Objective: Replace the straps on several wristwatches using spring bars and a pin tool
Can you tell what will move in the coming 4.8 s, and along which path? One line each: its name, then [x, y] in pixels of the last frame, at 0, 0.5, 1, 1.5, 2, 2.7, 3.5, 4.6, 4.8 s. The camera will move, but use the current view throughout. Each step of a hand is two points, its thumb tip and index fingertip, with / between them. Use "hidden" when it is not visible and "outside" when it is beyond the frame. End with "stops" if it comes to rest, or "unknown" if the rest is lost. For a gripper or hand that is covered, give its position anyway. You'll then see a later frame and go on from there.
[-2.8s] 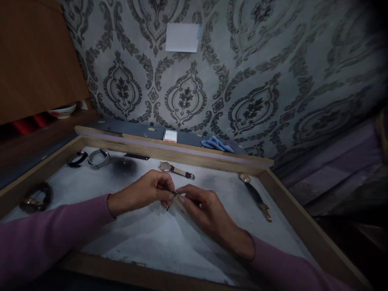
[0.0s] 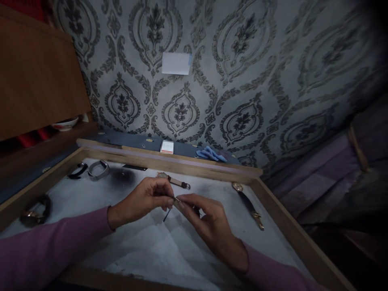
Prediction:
beige watch strap piece with dark end: [183, 205] [184, 204] [183, 203] [181, 203] [180, 203] [179, 205] [178, 211] [192, 195] [195, 193]
left hand: [175, 203]/[172, 201] [176, 202]/[172, 201] [174, 203]/[171, 201] [174, 203]/[170, 201] [174, 203]/[170, 201] [175, 204]/[170, 202] [175, 206]/[170, 203] [163, 181]/[170, 176] [162, 181]/[173, 178]
right hand: [180, 201]/[173, 203] [180, 201]/[174, 202] [180, 201]/[173, 202] [179, 201]/[173, 203] [179, 201]/[172, 203] [177, 201]/[176, 213] [177, 204]/[177, 215] [187, 186]/[189, 194] [192, 184]/[193, 191]

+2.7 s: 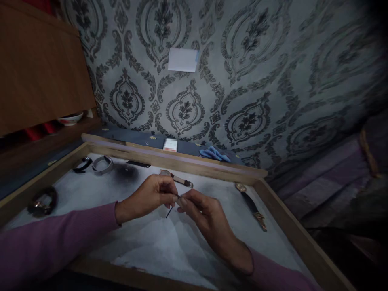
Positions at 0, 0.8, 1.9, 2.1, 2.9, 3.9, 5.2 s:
beige watch strap piece with dark end: [183, 202] [182, 208] [196, 193] [199, 192] [199, 191] [188, 203] [188, 206]
round rose-gold watch with beige strap: [166, 173] [166, 173] [167, 176] [168, 175] [161, 176] [171, 197] [172, 198]
left hand: [179, 201]/[174, 199] [179, 203]/[174, 200] [167, 178]/[173, 174] [165, 178]/[177, 176] [160, 180]/[159, 178] [171, 205]/[174, 203] [172, 206]/[174, 203]
right hand: [182, 198]/[180, 211] [181, 201]/[181, 213] [191, 184]/[193, 192] [196, 182]/[197, 190] [197, 185]/[197, 191] [186, 195]/[187, 204] [185, 200]/[187, 209]

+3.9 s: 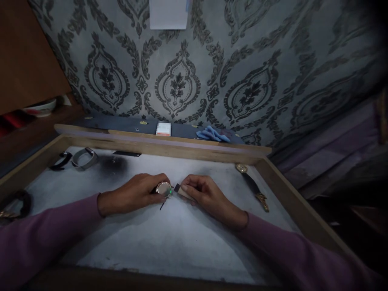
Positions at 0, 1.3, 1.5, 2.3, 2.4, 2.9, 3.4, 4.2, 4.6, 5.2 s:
right hand: [179, 185]/[182, 194] [179, 190]/[182, 200] [178, 190]/[183, 199] [177, 190]/[183, 199] [178, 190]/[182, 200] [178, 191]/[183, 199] [178, 191]/[182, 200] [181, 193]/[180, 202] stops

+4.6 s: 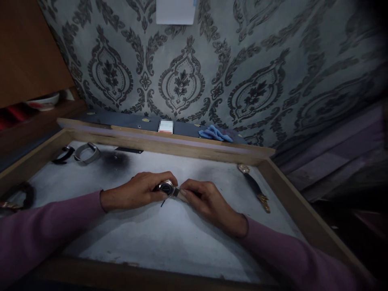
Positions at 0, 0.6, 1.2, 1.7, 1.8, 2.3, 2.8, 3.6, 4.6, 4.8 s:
beige watch strap piece with dark end: [182, 196] [182, 196] [182, 197] [182, 198] [181, 199] [179, 205] stops
round rose-gold watch with beige strap: [167, 188] [166, 187] [166, 189] [164, 190] [163, 192] [162, 198] stops
left hand: [170, 194]/[173, 192] [169, 195]/[175, 192] [166, 196]/[173, 194] [168, 200]/[165, 199] [168, 203]/[165, 200] [167, 212]/[165, 206] [172, 209]/[168, 210] stops
right hand: [183, 191]/[181, 200] [182, 192]/[181, 200] [182, 193]/[181, 202] [181, 193]/[181, 203] [181, 195]/[180, 204] [180, 200]/[177, 209] [181, 200]/[177, 210] [180, 202]/[176, 211] [178, 201]/[178, 212] [177, 201]/[178, 212]

